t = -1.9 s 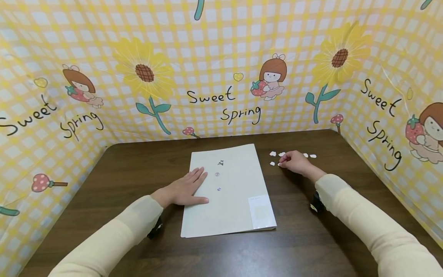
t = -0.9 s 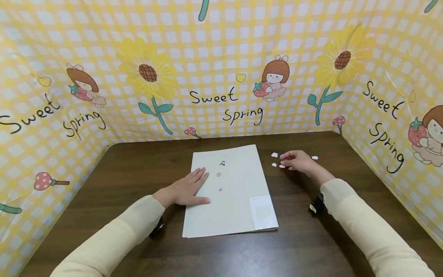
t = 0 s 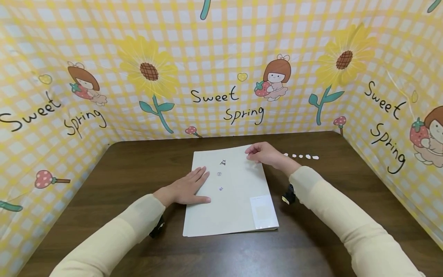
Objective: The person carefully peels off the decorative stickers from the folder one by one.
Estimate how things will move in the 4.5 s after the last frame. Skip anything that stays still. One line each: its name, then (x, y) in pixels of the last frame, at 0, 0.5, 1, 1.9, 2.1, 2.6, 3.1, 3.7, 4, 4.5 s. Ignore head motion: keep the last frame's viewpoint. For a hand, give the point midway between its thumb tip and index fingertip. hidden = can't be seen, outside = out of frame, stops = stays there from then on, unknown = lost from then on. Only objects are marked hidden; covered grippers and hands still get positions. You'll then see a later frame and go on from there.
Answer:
right hand: (239, 155) (220, 156) (216, 158) (216, 163) stops

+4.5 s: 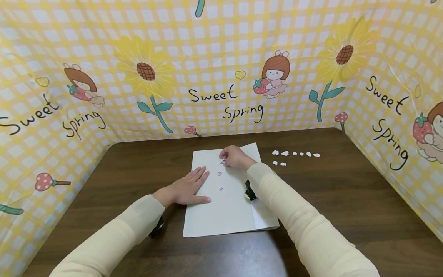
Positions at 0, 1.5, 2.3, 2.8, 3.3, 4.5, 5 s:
dark pointed cartoon sticker: (223, 162) (222, 163) (222, 161) (234, 157) (249, 157) (291, 160) (295, 162)
right hand: (215, 161) (216, 161) (218, 157) (230, 156) (244, 155) (284, 158) (287, 161)

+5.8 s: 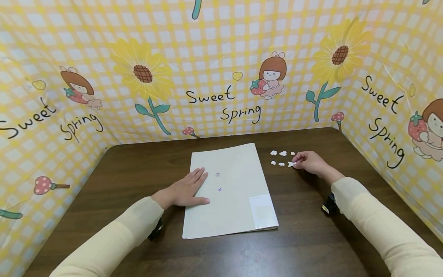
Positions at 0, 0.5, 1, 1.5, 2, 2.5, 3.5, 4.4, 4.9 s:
right hand: (285, 164) (285, 165) (285, 165) (286, 164) (283, 157) (266, 156) (223, 163) (210, 173) (209, 174)

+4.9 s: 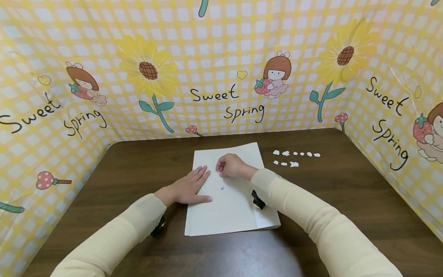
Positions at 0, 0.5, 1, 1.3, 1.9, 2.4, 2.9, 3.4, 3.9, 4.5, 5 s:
round purple sticker: (221, 174) (221, 174) (222, 174) (222, 175) (223, 172) (230, 168) (240, 165) (254, 162) (269, 161) (291, 158) (304, 160)
right hand: (212, 172) (212, 173) (214, 174) (214, 173) (216, 170) (222, 166) (233, 164) (248, 163) (262, 161) (284, 159) (295, 160)

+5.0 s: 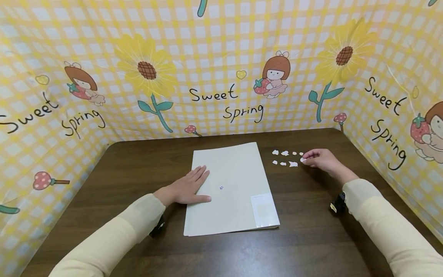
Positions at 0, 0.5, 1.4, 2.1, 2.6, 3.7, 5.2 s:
right hand: (293, 160) (294, 162) (294, 164) (294, 165) (295, 163) (259, 162) (215, 187)

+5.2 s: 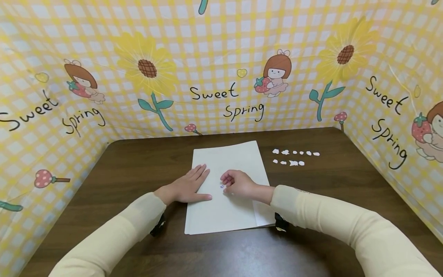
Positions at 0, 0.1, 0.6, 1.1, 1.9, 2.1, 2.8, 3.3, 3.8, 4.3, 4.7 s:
tiny purple sticker: (221, 186) (221, 186) (221, 186) (222, 187) (223, 188) (222, 188) (223, 189) (223, 189) (225, 187) (234, 179) (247, 172)
right hand: (215, 185) (215, 186) (215, 186) (214, 186) (214, 188) (214, 187) (214, 187) (215, 188) (218, 185) (226, 177) (239, 171)

